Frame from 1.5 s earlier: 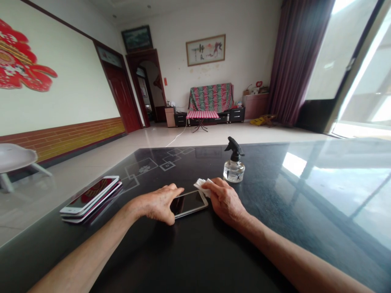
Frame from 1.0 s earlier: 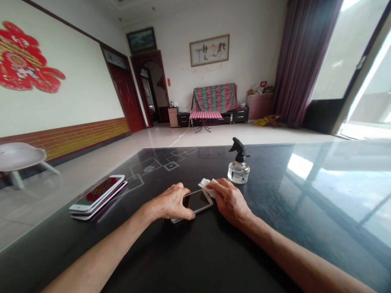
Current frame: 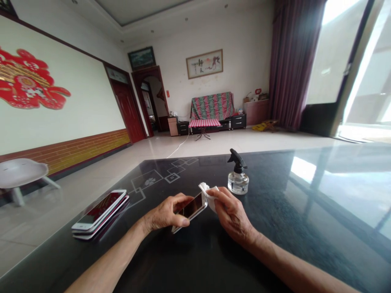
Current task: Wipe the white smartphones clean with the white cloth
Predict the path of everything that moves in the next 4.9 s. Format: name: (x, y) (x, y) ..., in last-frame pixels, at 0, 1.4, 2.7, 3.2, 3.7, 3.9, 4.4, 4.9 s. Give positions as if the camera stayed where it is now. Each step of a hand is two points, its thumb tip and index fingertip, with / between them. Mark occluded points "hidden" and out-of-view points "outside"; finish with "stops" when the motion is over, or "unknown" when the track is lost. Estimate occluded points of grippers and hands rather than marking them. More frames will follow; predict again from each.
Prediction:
small white smartphone: (191, 211) (195, 213) (193, 209) (193, 205) (191, 207) (190, 203) (188, 207) (183, 204)
white cloth: (209, 194) (208, 190) (205, 189) (204, 184) (203, 188) (202, 188) (203, 191) (202, 198)
left hand: (189, 223)/(198, 202) (192, 230)/(202, 206) (190, 226)/(200, 203) (193, 220)/(199, 199) (191, 222)/(197, 200) (190, 217)/(194, 194) (186, 219)/(192, 196) (182, 214)/(188, 193)
right hand: (218, 199)/(207, 195) (216, 198)/(210, 198) (212, 197)/(206, 196) (213, 190)/(206, 189) (213, 197)/(207, 198) (212, 196)/(205, 196) (210, 195)/(203, 193) (209, 198)/(202, 197)

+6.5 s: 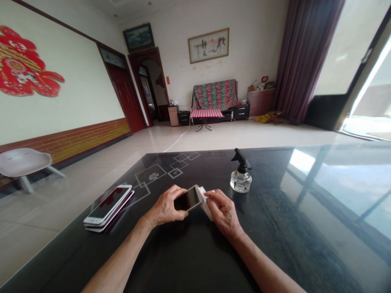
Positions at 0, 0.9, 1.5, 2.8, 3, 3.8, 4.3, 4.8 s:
small white smartphone: (185, 201) (190, 207) (184, 202) (189, 207) (190, 205) (181, 196) (178, 193) (199, 185)
white cloth: (205, 200) (207, 197) (204, 200) (205, 197) (204, 207) (202, 196) (197, 208) (201, 209)
left hand: (184, 212)/(190, 195) (188, 219)/(195, 200) (185, 214)/(190, 197) (189, 219)/(195, 202) (189, 217)/(196, 201) (184, 197)/(188, 193) (183, 196)/(180, 194) (203, 194)/(195, 186)
right hand: (209, 198)/(203, 198) (211, 196)/(205, 195) (208, 198)/(203, 198) (211, 196)/(205, 195) (208, 200)/(201, 202) (207, 201)/(204, 190) (208, 213)/(198, 195) (216, 190)/(213, 183)

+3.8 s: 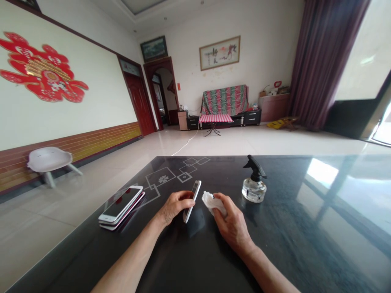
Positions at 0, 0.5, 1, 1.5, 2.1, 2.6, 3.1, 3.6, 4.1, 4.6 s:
small white smartphone: (192, 201) (190, 197) (212, 190) (287, 233) (289, 230) (289, 231) (291, 228) (290, 227) (292, 226) (287, 218)
white cloth: (213, 203) (207, 215) (211, 215) stops
left hand: (194, 202)/(198, 198) (193, 201)/(190, 199) (214, 200)/(206, 191) (303, 245)/(275, 228) (299, 230)/(276, 224) (278, 249)/(286, 234) (288, 250)/(291, 233) (287, 246)/(291, 231) (292, 248)/(288, 228) (192, 217)/(194, 203)
right hand: (218, 208)/(215, 196) (219, 220)/(209, 201) (228, 198)/(225, 189) (325, 251)/(306, 231) (319, 243)/(305, 229) (311, 261)/(308, 226) (315, 258)/(305, 228) (314, 256)/(305, 229) (304, 247)/(302, 230) unknown

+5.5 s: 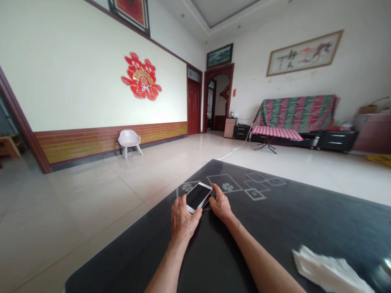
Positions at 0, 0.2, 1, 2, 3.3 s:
white cloth: (330, 273) (330, 273) (330, 273) (326, 272) (353, 271)
large white smartphone: (197, 196) (197, 196) (213, 200) (273, 267) outside
left hand: (196, 207)/(186, 195) (196, 208)/(185, 194) (207, 213)/(199, 193) (262, 287)/(248, 243) outside/(324, 283)
right hand: (213, 196)/(211, 184) (213, 197)/(211, 185) (232, 206)/(229, 191) outside/(334, 267) (373, 283)/(361, 270)

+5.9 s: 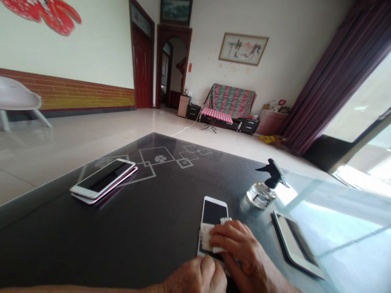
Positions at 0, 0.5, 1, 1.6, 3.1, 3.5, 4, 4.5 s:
white cloth: (211, 236) (203, 200) (203, 228) (205, 212) (207, 198) (223, 215) (223, 266) (197, 245)
large white smartphone: (214, 228) (216, 236) stops
left hand: (216, 272)/(214, 277) (213, 277)/(215, 284) outside (203, 292)/outside outside (201, 292)/outside (202, 289)/(201, 292) (203, 292)/(201, 291)
right hand: (225, 249)/(209, 248) (213, 205)/(201, 204) (217, 238)/(201, 234) (220, 220)/(205, 218) (220, 205)/(207, 201) (235, 225)/(221, 217) (246, 288)/(221, 278) (218, 259)/(199, 259)

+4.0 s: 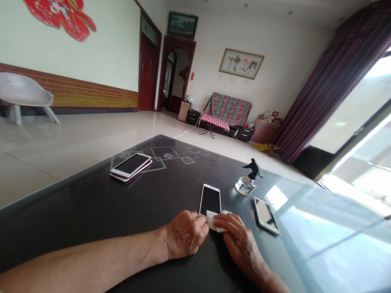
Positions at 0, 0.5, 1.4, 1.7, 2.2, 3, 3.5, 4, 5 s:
white cloth: (215, 220) (199, 208) (207, 212) (209, 194) (207, 188) (204, 195) (203, 190) (202, 210) (208, 190)
right hand: (228, 231)/(214, 225) (212, 216)/(200, 215) (218, 218)/(207, 215) (218, 201)/(207, 196) (213, 194)/(205, 190) (211, 198)/(204, 196) (210, 194)/(202, 192) (213, 213)/(203, 215) (215, 193)/(208, 192)

